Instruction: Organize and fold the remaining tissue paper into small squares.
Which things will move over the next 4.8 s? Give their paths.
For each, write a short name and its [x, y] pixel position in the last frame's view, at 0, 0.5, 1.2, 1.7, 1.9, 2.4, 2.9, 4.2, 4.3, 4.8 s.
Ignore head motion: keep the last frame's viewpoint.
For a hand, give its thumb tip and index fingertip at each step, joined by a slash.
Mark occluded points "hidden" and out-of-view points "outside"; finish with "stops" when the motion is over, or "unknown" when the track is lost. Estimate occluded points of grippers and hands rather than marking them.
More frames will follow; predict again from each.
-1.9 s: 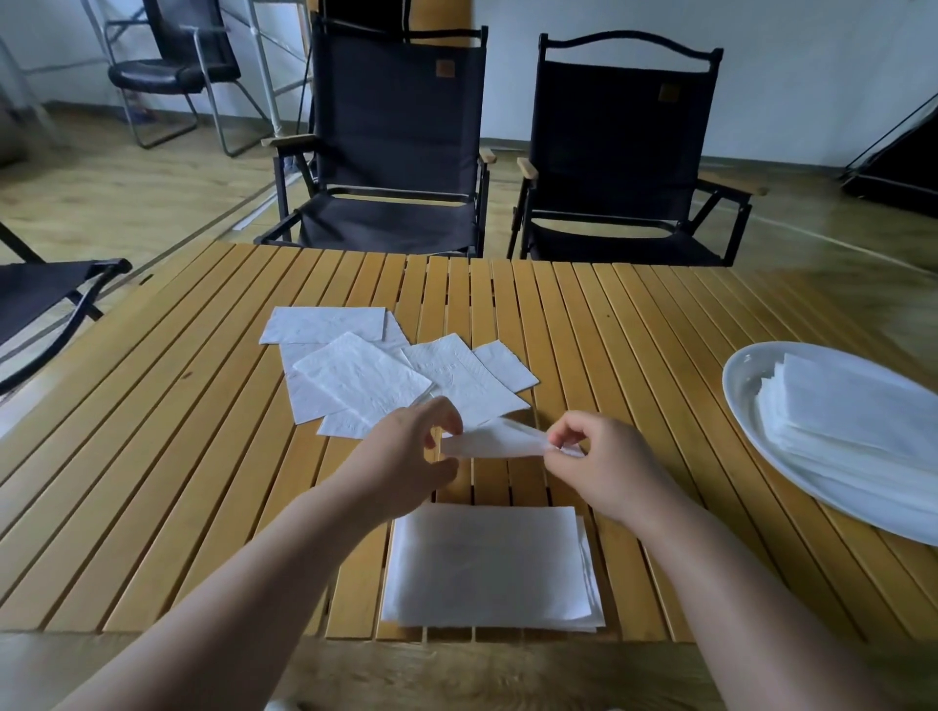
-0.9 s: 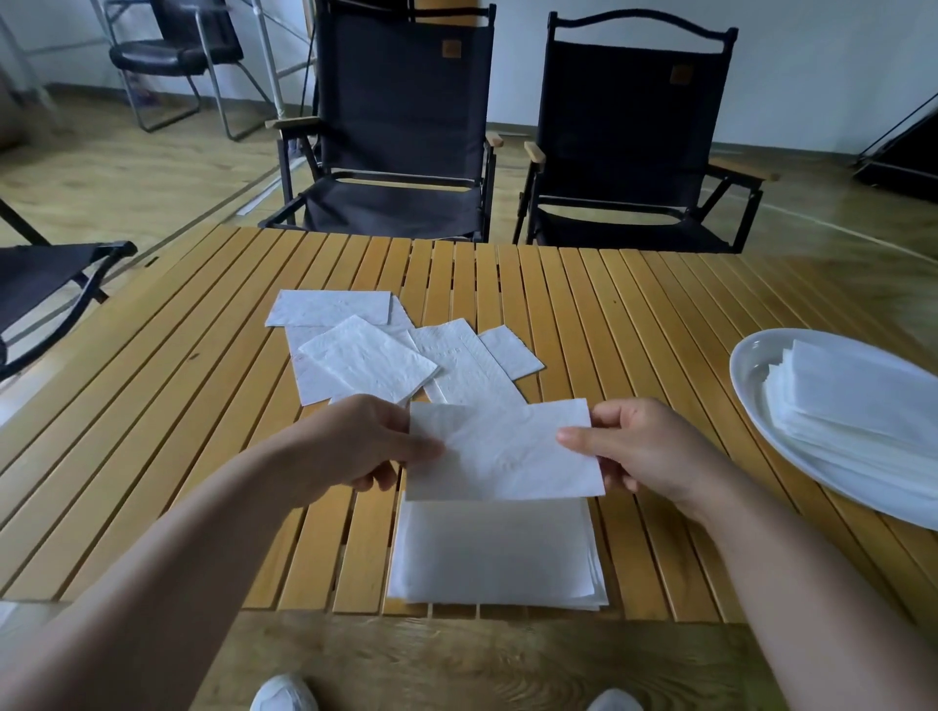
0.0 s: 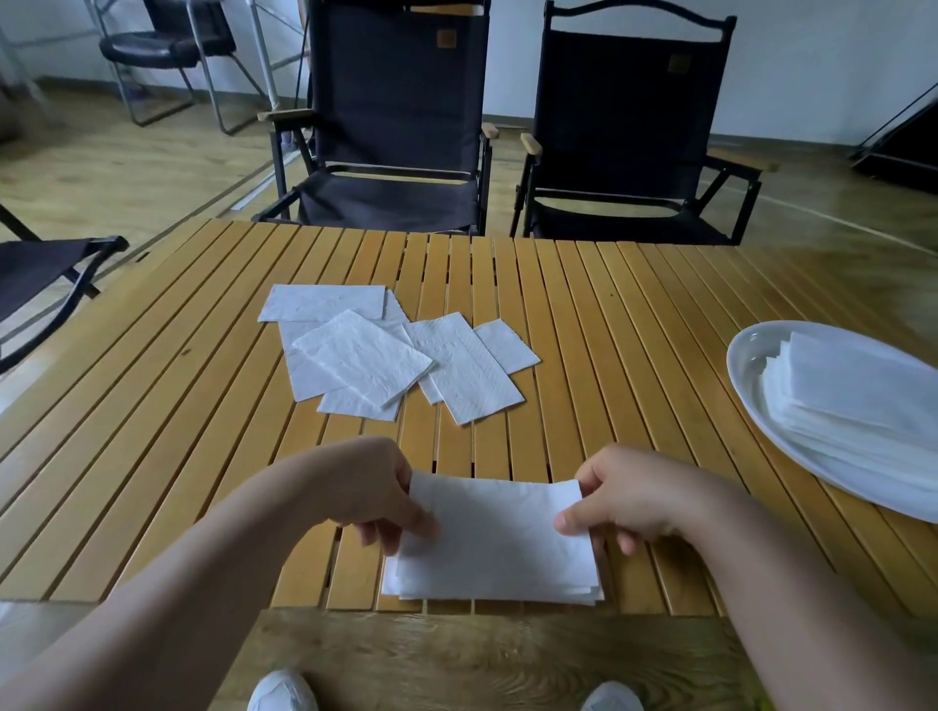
white folded tissue: [363, 358] [363, 358] [359, 364] [438, 384] [442, 386] [450, 392] [450, 390] [460, 383] [461, 389] [456, 375]
white folded tissue: [305, 368] [305, 368] [305, 368] [356, 385] [412, 409] [431, 423] [434, 441] stops
white folded tissue: [352, 403] [352, 403] [352, 403] [445, 421] [456, 427] [462, 440] [485, 446] stops
white folded tissue: [322, 302] [322, 302] [322, 302] [344, 346] [342, 346] [336, 353] [327, 351] stops
white folded tissue: [466, 368] [466, 368] [441, 360] [505, 358] [502, 354] [485, 339] stops
left hand: [439, 529]/[413, 535] [374, 402]/[357, 394] [371, 409]/[388, 389] [436, 414]/[454, 391] [413, 416]/[430, 385] [412, 404]/[429, 395] [414, 412]/[428, 398] [407, 379]/[407, 362] [409, 385]/[415, 367] [403, 356]/[411, 370]
right hand: [550, 519]/[576, 524] [516, 419]/[550, 375] [459, 420]/[462, 392] [542, 418]/[545, 404] [521, 410]/[525, 384] [483, 428]/[485, 409] [494, 415]/[492, 425] [521, 375]/[516, 377] [521, 372]/[517, 375] [512, 361]/[519, 347]

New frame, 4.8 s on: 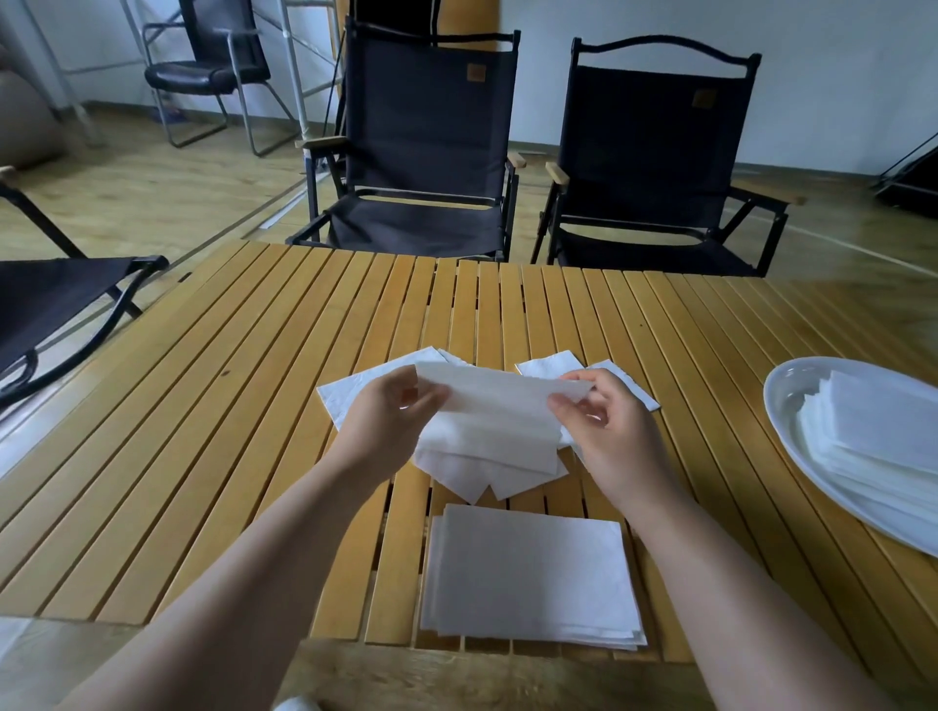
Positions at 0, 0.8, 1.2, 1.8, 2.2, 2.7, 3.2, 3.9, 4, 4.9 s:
white folded tissue: [495, 406] [499, 428] [517, 445] [512, 448] [534, 454] [546, 451] [550, 459] [545, 569] [547, 570] [537, 580]
left hand: [443, 386]/[450, 400] [432, 376]/[437, 378] [459, 404]/[449, 361] [454, 407]/[451, 350] [470, 434]/[467, 423] [480, 427]/[481, 428] [454, 417]/[497, 425] [479, 509]/[476, 514] [479, 516]/[471, 520] [447, 443]/[433, 432]
right hand: [552, 394]/[559, 380] [551, 406]/[539, 409] [564, 393]/[578, 354] [555, 426]/[548, 430] [576, 415]/[565, 404] [587, 415]/[569, 399] [616, 433]/[589, 438] [591, 533]/[613, 537] [589, 534]/[611, 537] [569, 457]/[583, 456]

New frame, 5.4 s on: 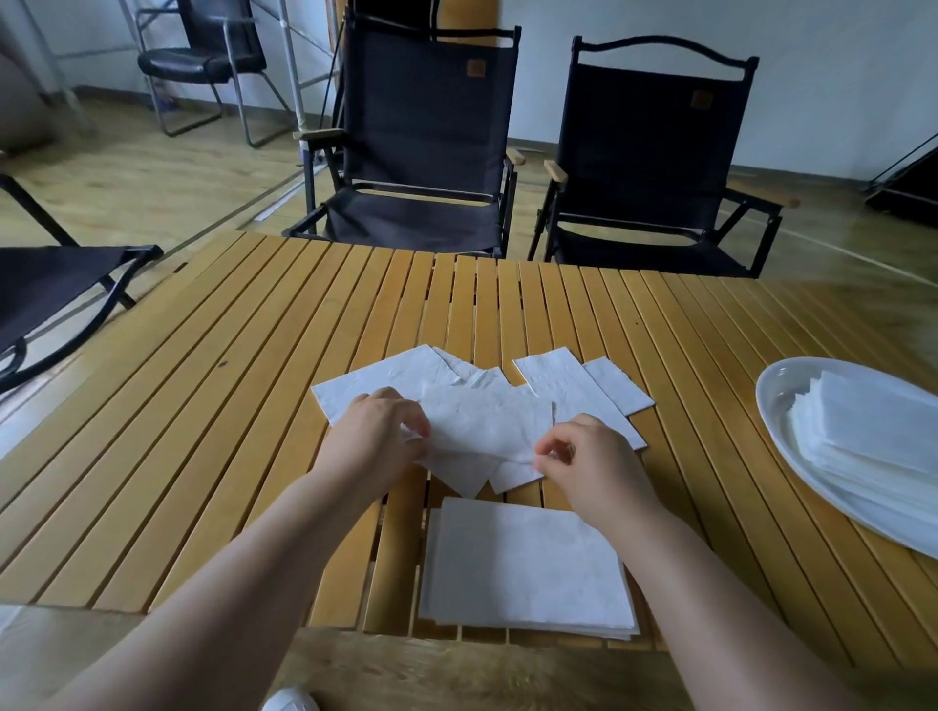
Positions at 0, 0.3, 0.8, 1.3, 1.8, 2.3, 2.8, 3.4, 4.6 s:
white folded tissue: [484, 421] [484, 420] [502, 422] [529, 424] [537, 516] [532, 555] [531, 564] stops
white folded tissue: [463, 468] [463, 468] [463, 468] [463, 468] [463, 468] [463, 468] [463, 468] [463, 468] [492, 414]
left hand: [429, 435]/[430, 430] [432, 424]/[433, 426] [431, 420]/[444, 406] [465, 401]/[472, 399] [473, 458]/[474, 465] [474, 495]/[463, 493] [469, 514]/[444, 513] [431, 445]/[410, 443] [438, 392]/[447, 385]
right hand: [536, 453]/[537, 455] [544, 447]/[543, 456] [569, 444]/[549, 424] [591, 412]/[585, 408] [600, 497]/[610, 505] [593, 518]/[603, 522] [588, 529]/[600, 535] [541, 446]/[544, 434] [528, 411]/[548, 337]

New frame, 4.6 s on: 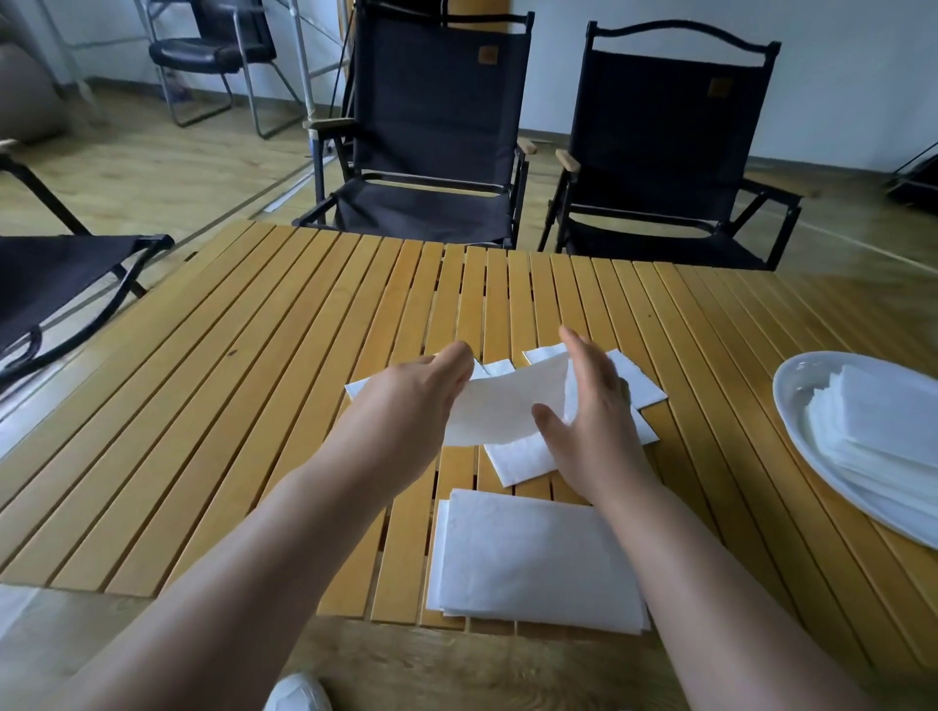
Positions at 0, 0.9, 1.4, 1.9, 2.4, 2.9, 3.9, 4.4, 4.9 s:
white folded tissue: [503, 405] [534, 460] [551, 550] [543, 556] stops
white folded tissue: [519, 456] [519, 456] [519, 456] [519, 456] [519, 456] [515, 417] [539, 418] [555, 440] [546, 534]
left hand: [448, 382]/[457, 374] [451, 402]/[454, 407] [476, 488]/[476, 482] [473, 504]/[463, 500] [470, 427]/[473, 401] [489, 439]/[493, 429] [479, 393]/[475, 391] [482, 405]/[454, 442] [482, 493]/[471, 510]
right hand: [538, 403]/[561, 327] [586, 418]/[598, 420] [597, 518]/[616, 518] [590, 526]/[611, 527] [551, 438]/[578, 439] [531, 458]/[524, 447] [589, 392]/[630, 429] [621, 416]/[623, 432] [613, 515]/[627, 514]

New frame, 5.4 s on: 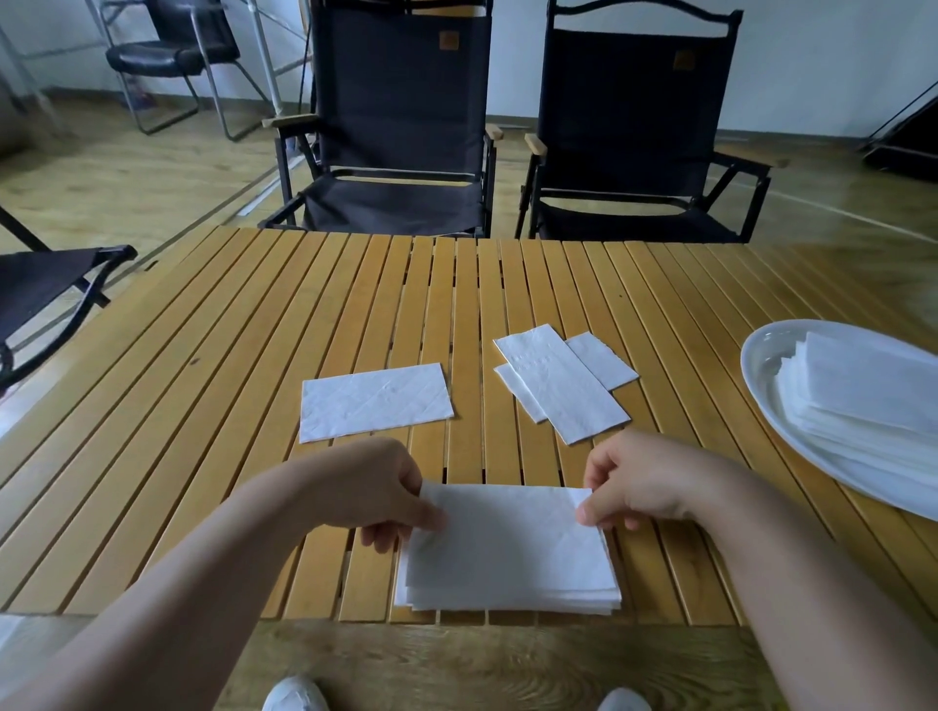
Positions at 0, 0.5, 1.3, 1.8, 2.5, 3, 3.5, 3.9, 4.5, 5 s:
white folded tissue: [375, 402] [367, 398] [436, 411] [478, 423] [476, 412] [495, 415] [519, 520] [511, 537] stops
white folded tissue: [561, 383] [561, 383] [559, 376] [554, 359] [554, 359] [554, 359] [554, 359] [554, 359] [554, 359] [579, 375]
left hand: [443, 514]/[410, 533] [391, 421]/[380, 403] [408, 439]/[421, 396] [434, 437]/[448, 422] [432, 417]/[441, 405] [430, 400]/[429, 411] [442, 499]/[444, 492] [440, 513]/[433, 510] [436, 510]/[423, 494] [439, 430]/[436, 412]
right hand: [576, 519]/[590, 507] [472, 434]/[468, 387] [516, 445]/[491, 427] [529, 440]/[528, 438] [535, 410]/[538, 411] [559, 385]/[574, 408] [567, 496]/[587, 505] [560, 513]/[583, 512] [557, 513]/[586, 504] [594, 425]/[601, 389]

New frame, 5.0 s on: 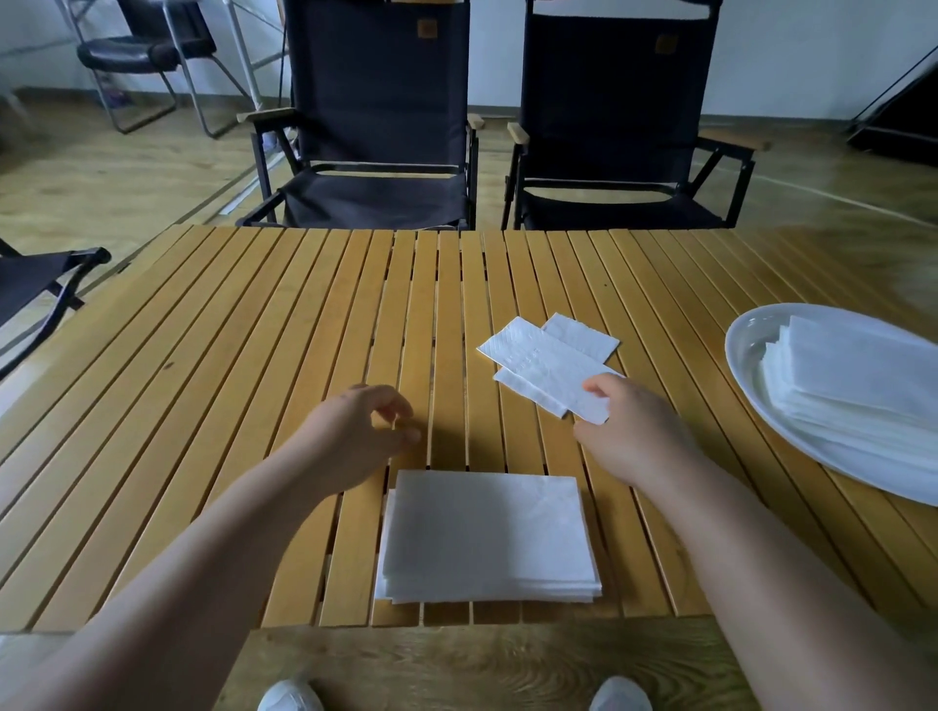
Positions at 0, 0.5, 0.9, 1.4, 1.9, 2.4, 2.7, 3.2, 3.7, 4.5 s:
white folded tissue: [553, 368] [480, 404] [472, 409] [475, 405] [472, 401] [478, 388] [476, 384] [487, 461] [480, 519] [478, 533]
white folded tissue: [576, 343] [482, 374] [472, 423] stops
left hand: [419, 428]/[416, 409] [409, 421]/[409, 383] [412, 431]/[420, 413] [408, 409]/[415, 406] [404, 417]/[415, 405] [398, 380]/[405, 371] [391, 359]/[395, 353] [414, 408]/[417, 415] [415, 457]/[412, 466] [418, 485]/[397, 485]
right hand: [577, 417]/[584, 380] [546, 440]/[520, 420] [540, 435]/[534, 423] [528, 435]/[532, 426] [543, 416]/[537, 417] [549, 382]/[543, 377] [553, 365]/[551, 356] [557, 420]/[568, 429] [554, 476]/[571, 483] [546, 489]/[572, 496]

